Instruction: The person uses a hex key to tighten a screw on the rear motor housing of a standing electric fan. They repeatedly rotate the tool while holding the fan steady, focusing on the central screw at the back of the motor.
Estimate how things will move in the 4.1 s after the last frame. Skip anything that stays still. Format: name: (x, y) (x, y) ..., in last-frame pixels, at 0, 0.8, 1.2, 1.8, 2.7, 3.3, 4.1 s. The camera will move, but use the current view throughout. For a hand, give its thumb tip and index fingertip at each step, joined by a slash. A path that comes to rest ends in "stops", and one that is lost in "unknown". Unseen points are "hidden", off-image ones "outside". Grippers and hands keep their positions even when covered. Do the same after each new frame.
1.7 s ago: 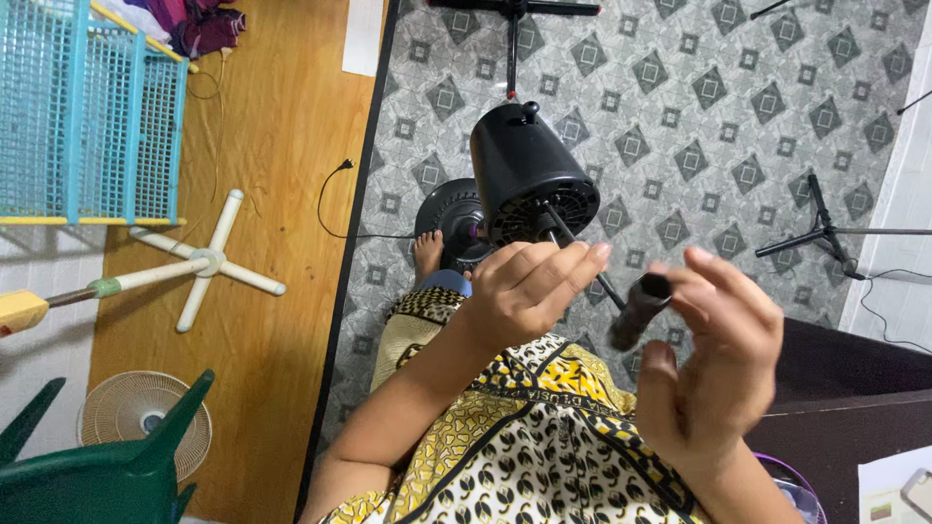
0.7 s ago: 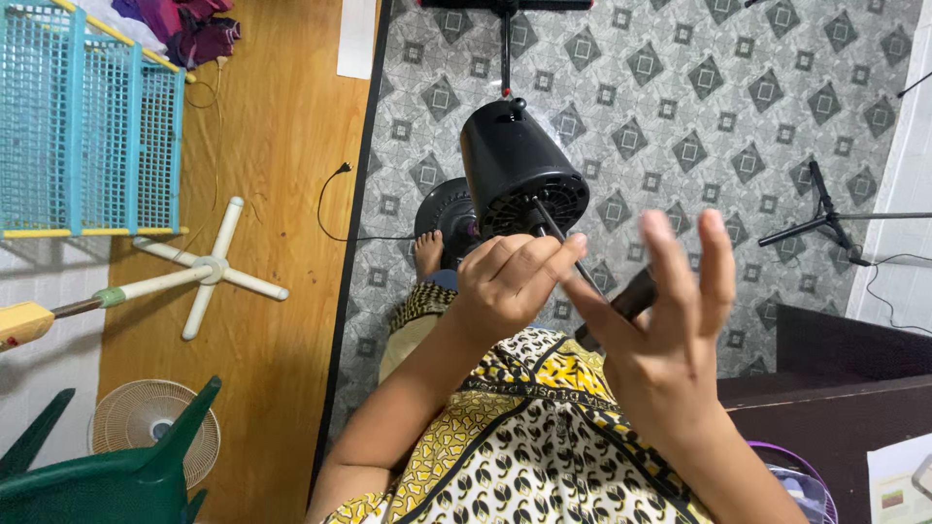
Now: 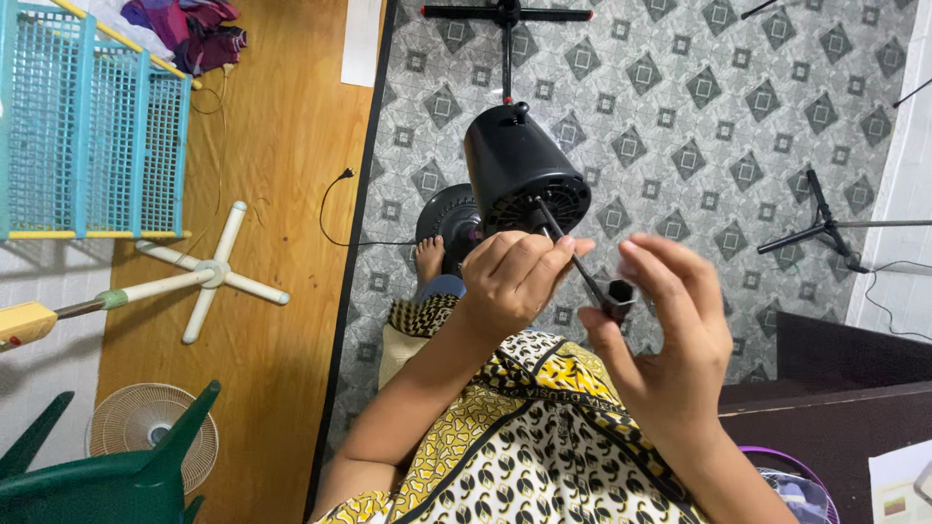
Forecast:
black T-handle wrench: (600, 295) (612, 289) (595, 275) (599, 283) (618, 292) (608, 294) (605, 291)
left hand: (585, 245)/(570, 237) (560, 252)/(579, 228) (571, 249)/(578, 227) (574, 245)/(575, 222) (567, 246)/(577, 222) (586, 238)/(570, 228) (583, 238)/(575, 223)
right hand: (594, 310)/(623, 260) (647, 300)/(721, 225) (602, 306)/(609, 256) (625, 308)/(641, 249) (588, 327)/(553, 297) (584, 319)/(645, 245) (642, 266)/(637, 238)

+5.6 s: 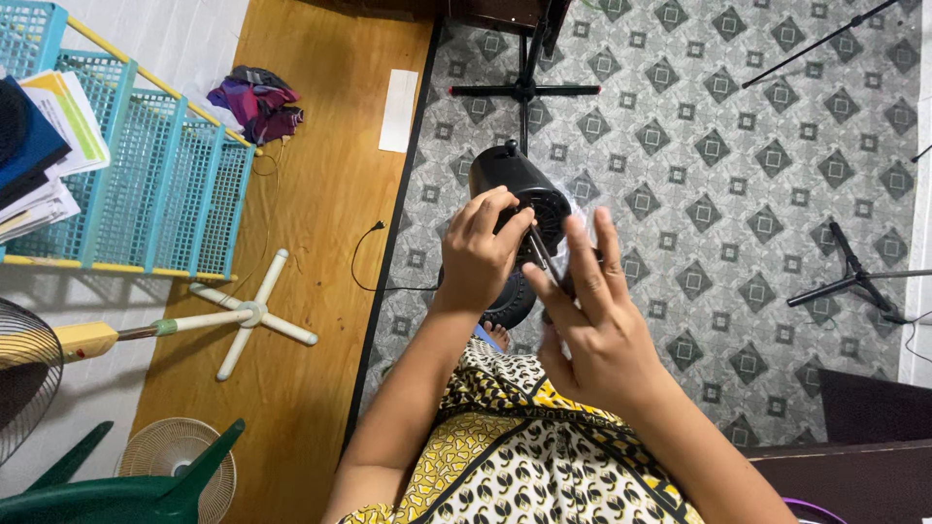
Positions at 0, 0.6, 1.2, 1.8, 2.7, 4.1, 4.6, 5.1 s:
black T-handle wrench: (558, 279) (633, 215) (586, 181) (586, 124) (582, 247) (602, 233) (599, 258) (589, 261)
left hand: (522, 222)/(528, 210) (530, 204)/(525, 191) (529, 186)/(522, 176) (530, 185)/(521, 176) (531, 200)/(536, 163) (535, 192)/(539, 157) stops
right hand: (556, 318)/(534, 269) (660, 203)/(646, 216) (583, 184)/(563, 177) (592, 131)/(562, 121) (589, 275)/(581, 239) (611, 263)/(615, 237) (594, 265)/(587, 257) (586, 270)/(584, 255)

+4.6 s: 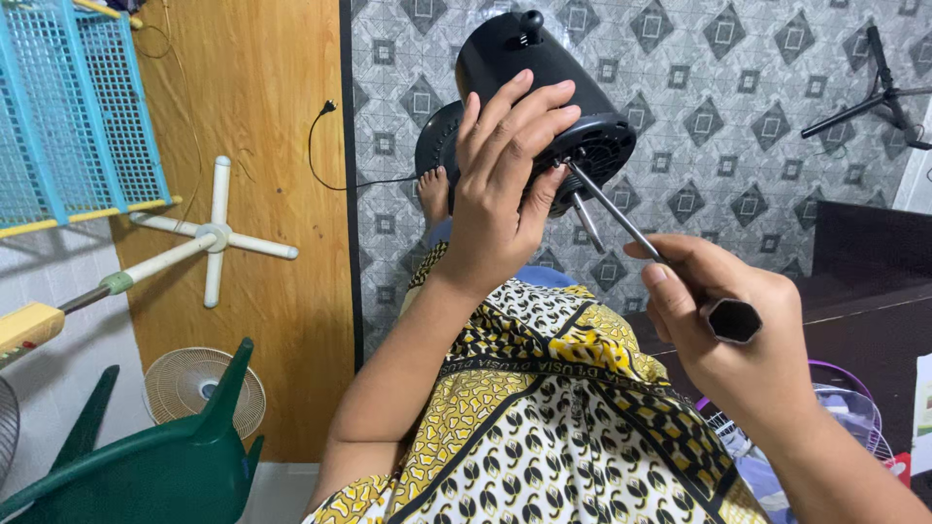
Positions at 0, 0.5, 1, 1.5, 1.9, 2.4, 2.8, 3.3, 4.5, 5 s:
black T-handle wrench: (655, 258) (640, 260) (600, 224) (643, 285) (601, 274) (591, 257) (609, 287) (606, 271) (625, 270) (591, 272)
left hand: (564, 162)/(571, 113) (565, 163)/(571, 112) (584, 193)/(603, 170) (577, 179)/(589, 160) (528, 185)/(518, 161) (590, 244)/(600, 265) (588, 244)/(610, 248) (577, 241)/(598, 222) (572, 219)/(590, 219) (565, 224)/(585, 217)
right hand: (650, 273)/(637, 252) (637, 275)/(633, 250) (641, 262)/(637, 213) (612, 335)/(635, 245) (647, 324)/(611, 260) (617, 340)/(587, 288) (629, 326)/(669, 289) (631, 319)/(623, 269) (652, 345)/(646, 336) (622, 305)/(619, 255)

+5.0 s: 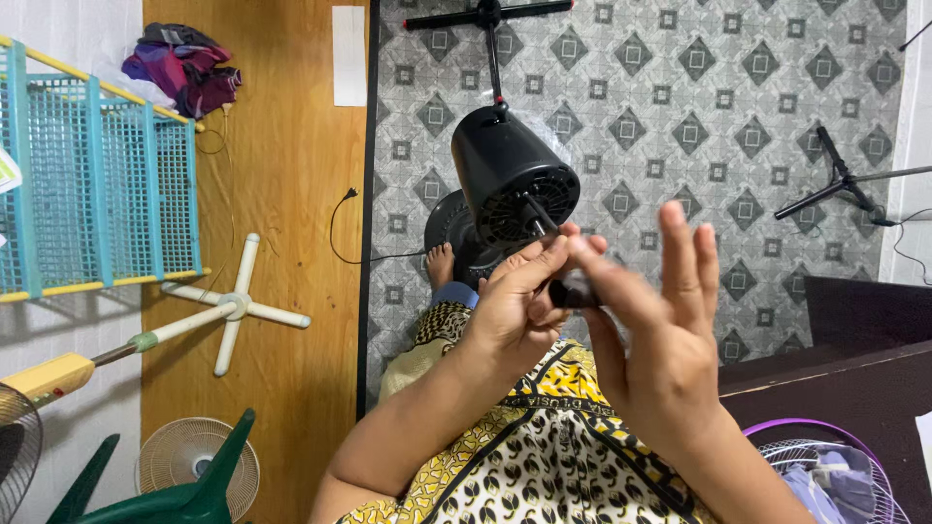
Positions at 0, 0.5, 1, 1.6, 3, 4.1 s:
black T-handle wrench: (574, 279) (602, 277) (599, 281) (595, 287) (630, 270) (618, 238)
left hand: (551, 244)/(568, 239) (556, 241)/(569, 239) (557, 245)/(568, 243) (554, 246)/(563, 239) (561, 231)/(588, 144) (571, 197)/(605, 144)
right hand: (599, 301)/(592, 257) (625, 322)/(603, 312) (643, 290)/(712, 206) (585, 326)/(549, 298) (639, 290)/(639, 266) (637, 273)/(633, 235)

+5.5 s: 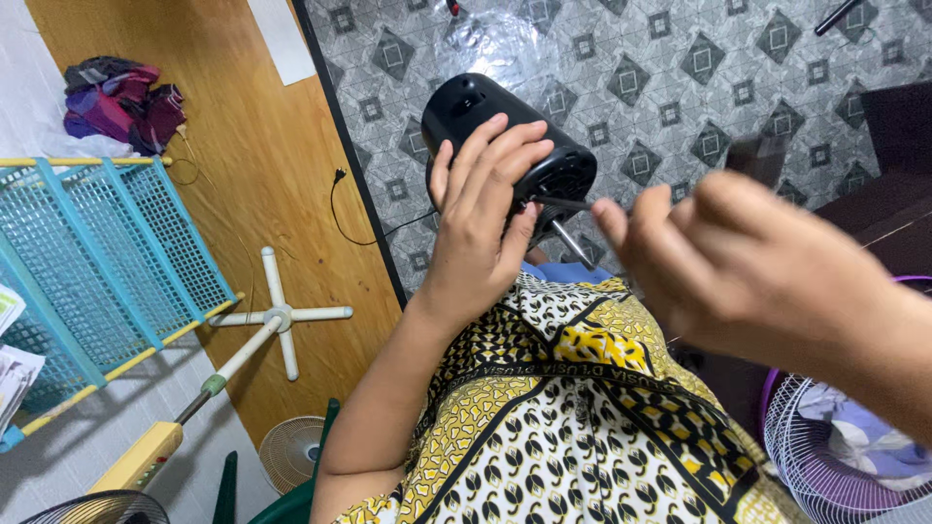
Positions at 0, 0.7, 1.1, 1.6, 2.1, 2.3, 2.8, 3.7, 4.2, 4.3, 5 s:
black T-handle wrench: (587, 207) (561, 192) (544, 192) (525, 193) (477, 53) (501, 193) (649, 203) (625, 236) (621, 223) stops
left hand: (528, 203)/(542, 144) (521, 195)/(503, 154) (510, 213)/(480, 182) (507, 221)/(479, 192) (498, 219)/(462, 175) (508, 223)/(475, 189) (504, 230)/(505, 211) (530, 192)/(510, 161) (539, 173)/(516, 139) (543, 169)/(520, 135) (551, 162)/(527, 129)
right hand: (663, 238)/(611, 204) (622, 202)/(589, 165) (587, 148)/(618, 145) (588, 180)/(582, 159) (595, 191)/(606, 177) (529, 117)/(548, 103) (659, 220)/(645, 197) (645, 260)/(630, 227) (643, 245)/(620, 212) (641, 241)/(621, 210) (642, 240)/(628, 211)

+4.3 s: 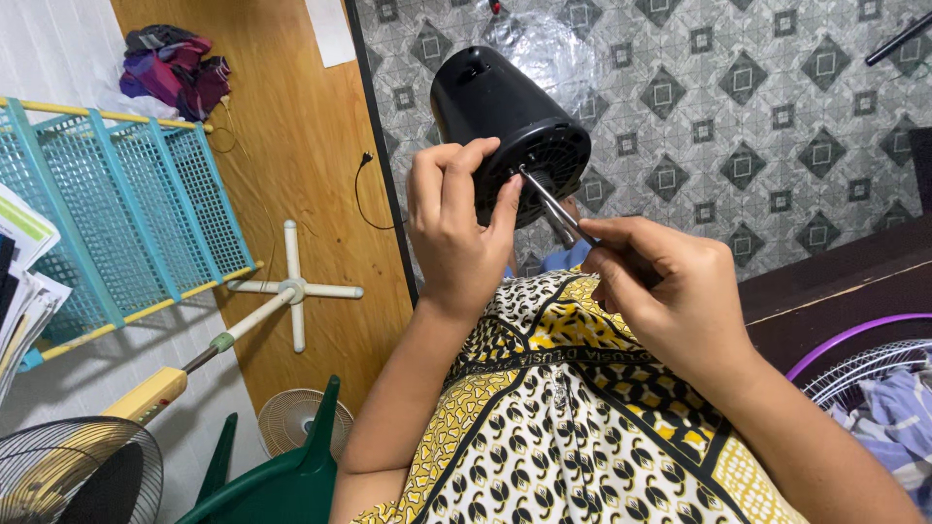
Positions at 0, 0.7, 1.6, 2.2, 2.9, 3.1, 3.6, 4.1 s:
black T-handle wrench: (585, 236) (589, 238) (540, 196) (617, 270) (579, 256) (569, 237) (585, 252) (606, 236)
left hand: (513, 180)/(489, 144) (521, 174)/(495, 139) (562, 235)/(568, 207) (550, 227)/(564, 205) (458, 185)/(540, 148) (456, 187)/(536, 148) (468, 164)/(538, 135) (468, 154)/(539, 128)
right hand: (600, 259)/(584, 227) (601, 259)/(590, 229) (582, 280)/(575, 227) (642, 268)/(605, 237) (609, 279)/(608, 249) (615, 263)/(610, 230) (582, 283)/(585, 252) (600, 255)/(604, 239)

